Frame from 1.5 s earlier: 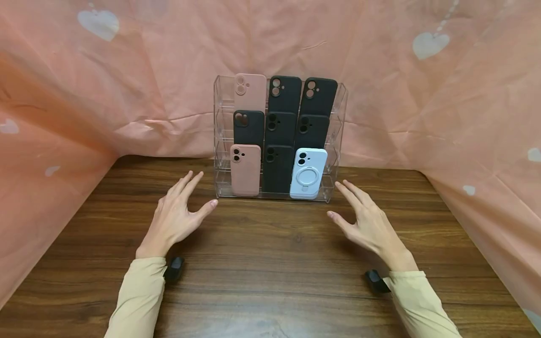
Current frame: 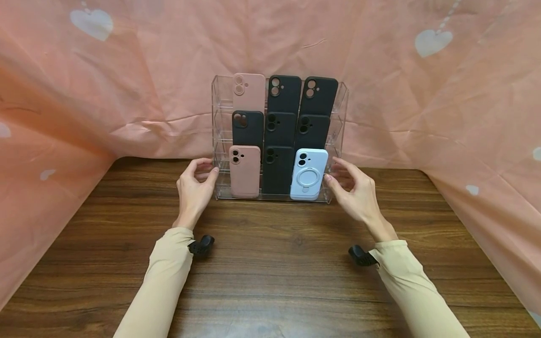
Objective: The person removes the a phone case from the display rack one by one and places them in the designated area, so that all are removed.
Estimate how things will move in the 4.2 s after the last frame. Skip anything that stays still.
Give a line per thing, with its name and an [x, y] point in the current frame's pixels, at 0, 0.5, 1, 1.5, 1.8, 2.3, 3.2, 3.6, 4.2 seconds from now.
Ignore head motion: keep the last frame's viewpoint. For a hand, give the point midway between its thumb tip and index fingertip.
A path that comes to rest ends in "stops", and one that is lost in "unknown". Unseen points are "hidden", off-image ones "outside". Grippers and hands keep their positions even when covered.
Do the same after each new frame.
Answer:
light blue phone case with ring stand: [309, 174] [309, 174] [308, 174] [309, 176] [309, 176] [307, 176] [313, 163] [313, 169] [307, 189]
right hand: [335, 169] [331, 162] [328, 157] [330, 160] [329, 160] [326, 158] [338, 147] [340, 152] [333, 172]

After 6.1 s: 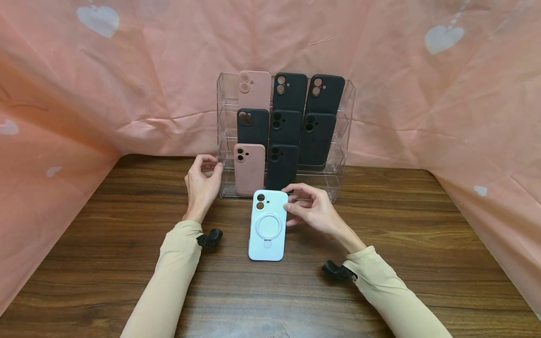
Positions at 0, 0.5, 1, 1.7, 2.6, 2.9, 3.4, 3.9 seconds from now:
light blue phone case with ring stand: [268, 225] [263, 227] [258, 230] [251, 233] [248, 234] stops
right hand: [288, 200] [281, 200] [275, 202] [269, 206] [266, 211] stops

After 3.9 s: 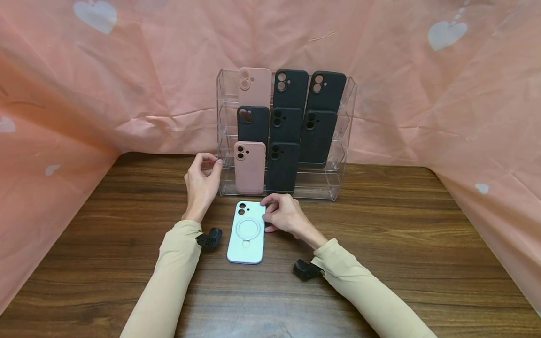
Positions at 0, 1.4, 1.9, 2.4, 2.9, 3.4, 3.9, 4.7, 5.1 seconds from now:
right hand: [267, 212] [273, 201] [285, 185] [301, 169] [308, 159] [307, 156] [306, 153] stops

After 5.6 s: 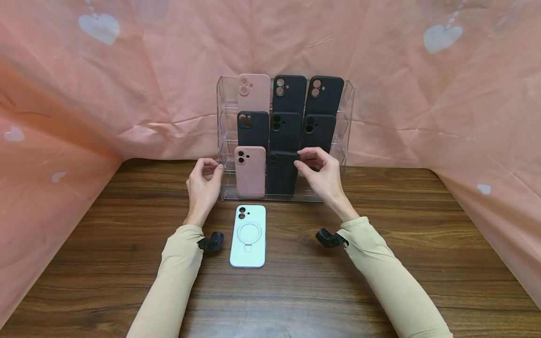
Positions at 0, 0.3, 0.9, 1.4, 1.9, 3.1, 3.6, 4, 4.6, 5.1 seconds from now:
black phone case: [282, 173] [285, 170] [288, 167] [291, 178] [291, 197] [289, 228] [288, 230] [289, 234] [286, 235] [284, 233]
right hand: [302, 158] [306, 154] [314, 152] [317, 161] [316, 177] [309, 201] [307, 203] [304, 205] [302, 206] [300, 206]

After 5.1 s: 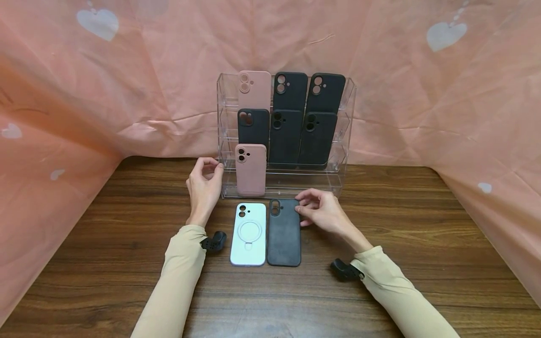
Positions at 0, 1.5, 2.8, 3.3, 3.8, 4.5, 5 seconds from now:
right hand: [300, 205] [297, 210] [293, 179] [287, 168] [280, 161] [273, 155] [270, 153]

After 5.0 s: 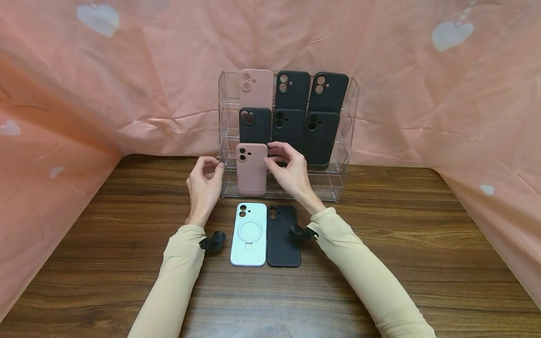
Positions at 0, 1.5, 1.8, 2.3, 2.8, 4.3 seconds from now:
pink phone case: [252, 169] [259, 167] [265, 166] [271, 172] [277, 180] [304, 206]
right hand: [271, 152] [281, 152] [287, 150] [294, 155] [300, 162] [327, 182]

